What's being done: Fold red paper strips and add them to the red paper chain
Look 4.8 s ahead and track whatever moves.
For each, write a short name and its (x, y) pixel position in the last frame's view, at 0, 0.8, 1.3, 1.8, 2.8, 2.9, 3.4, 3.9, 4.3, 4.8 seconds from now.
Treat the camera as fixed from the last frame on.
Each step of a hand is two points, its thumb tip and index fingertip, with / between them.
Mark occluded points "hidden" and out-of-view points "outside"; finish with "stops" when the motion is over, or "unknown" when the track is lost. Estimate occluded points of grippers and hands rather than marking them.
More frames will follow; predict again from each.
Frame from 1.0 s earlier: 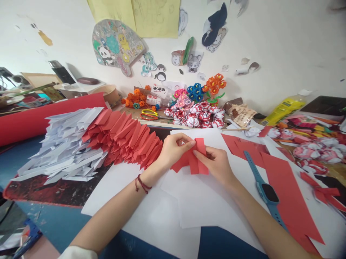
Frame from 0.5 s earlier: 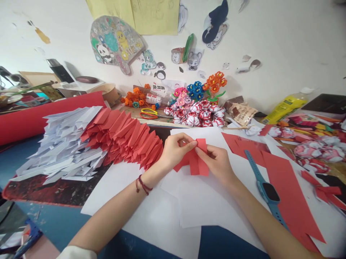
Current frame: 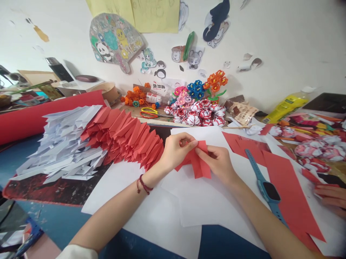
red paper strip: (200, 159) (202, 160) (205, 137) (202, 132) (204, 135) (204, 136) (203, 130) (201, 133) (202, 134) (203, 135)
left hand: (197, 141)/(194, 145) (199, 143)/(193, 150) (194, 138)/(190, 144) (201, 144)/(196, 149) (196, 147)/(195, 149) (195, 145)/(196, 145) (194, 139)/(192, 139) (193, 137)/(190, 141) (193, 137)/(190, 141) (192, 138)/(190, 148)
right hand: (197, 150)/(199, 159) (197, 149)/(197, 156) (211, 140)/(211, 141) (205, 143)/(201, 148) (202, 144)/(205, 153) (201, 144)/(203, 152) (198, 139)/(197, 143) (195, 144)/(194, 143) (194, 144)/(193, 144) (197, 144)/(198, 147)

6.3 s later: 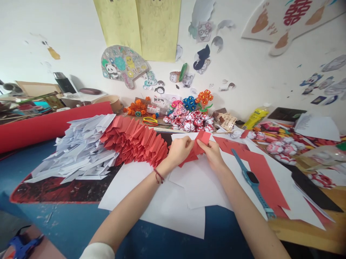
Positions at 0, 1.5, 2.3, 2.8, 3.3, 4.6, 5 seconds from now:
red paper strip: (201, 142) (195, 151) (195, 151) (195, 153) (195, 154) (199, 140) (198, 137)
right hand: (197, 141)/(198, 145) (191, 147)/(192, 152) (192, 145)/(194, 152) (192, 145)/(195, 154) (193, 145)/(197, 153) (203, 139)/(202, 140) (199, 141)/(200, 148)

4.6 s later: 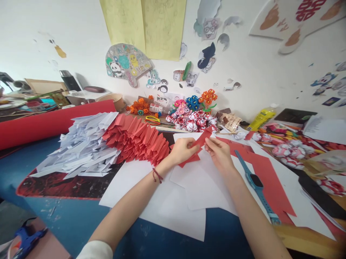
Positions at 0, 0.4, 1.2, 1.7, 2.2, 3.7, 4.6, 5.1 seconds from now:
left hand: (200, 145)/(192, 151) (199, 146)/(195, 142) (195, 143)/(196, 143) (195, 141)/(195, 139) (199, 141)/(191, 134) (200, 141)/(195, 145) (201, 143)/(196, 149) (196, 141)/(195, 146)
right hand: (205, 140)/(205, 140) (202, 141)/(203, 148) (201, 142)/(201, 148) (200, 143)/(200, 147) (198, 145)/(197, 145) (201, 144)/(199, 145) (201, 143)/(202, 146) (202, 142)/(202, 147)

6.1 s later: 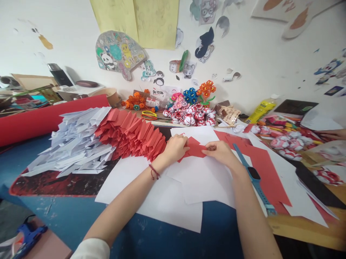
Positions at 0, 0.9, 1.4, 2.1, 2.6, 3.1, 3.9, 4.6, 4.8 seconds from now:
right hand: (202, 151)/(204, 151) (206, 149)/(202, 150) (206, 149)/(200, 151) (205, 150)/(201, 151) (205, 149)/(200, 150) (203, 151)/(201, 153) (205, 153)/(201, 156) (211, 155)/(203, 157) (211, 155)/(204, 157)

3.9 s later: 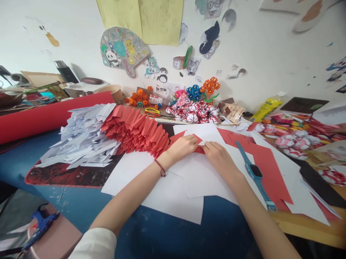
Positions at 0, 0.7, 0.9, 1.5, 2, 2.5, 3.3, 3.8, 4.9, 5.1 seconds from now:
red paper strip: (200, 150) (201, 149) (200, 150) (201, 150) (201, 149) (200, 151) (211, 136) (211, 137) (201, 148) (201, 148)
left hand: (196, 147)/(193, 148) (195, 148)/(193, 148) (192, 148)/(194, 149) (191, 148)/(197, 147) (199, 144)/(196, 144) (199, 145)/(195, 147) (208, 143)/(200, 146) (208, 144)/(201, 148) (196, 145)/(195, 145) (196, 145)/(197, 145)
right hand: (208, 150)/(204, 152) (213, 152)/(205, 153) (214, 152)/(206, 153) (214, 154)/(203, 149) (208, 146)/(203, 144) (207, 147)/(206, 150) (210, 142)/(210, 144) (221, 138)/(221, 139) (209, 148)/(209, 147) (210, 148)/(206, 146)

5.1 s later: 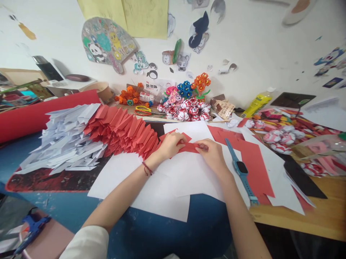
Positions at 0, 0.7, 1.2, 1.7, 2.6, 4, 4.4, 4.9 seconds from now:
right hand: (198, 147)/(194, 144) (197, 145)/(192, 147) (198, 146)/(193, 148) (198, 147)/(193, 146) (199, 149)/(194, 151) (201, 148)/(193, 148) (200, 148)/(194, 150) (203, 152)/(194, 151)

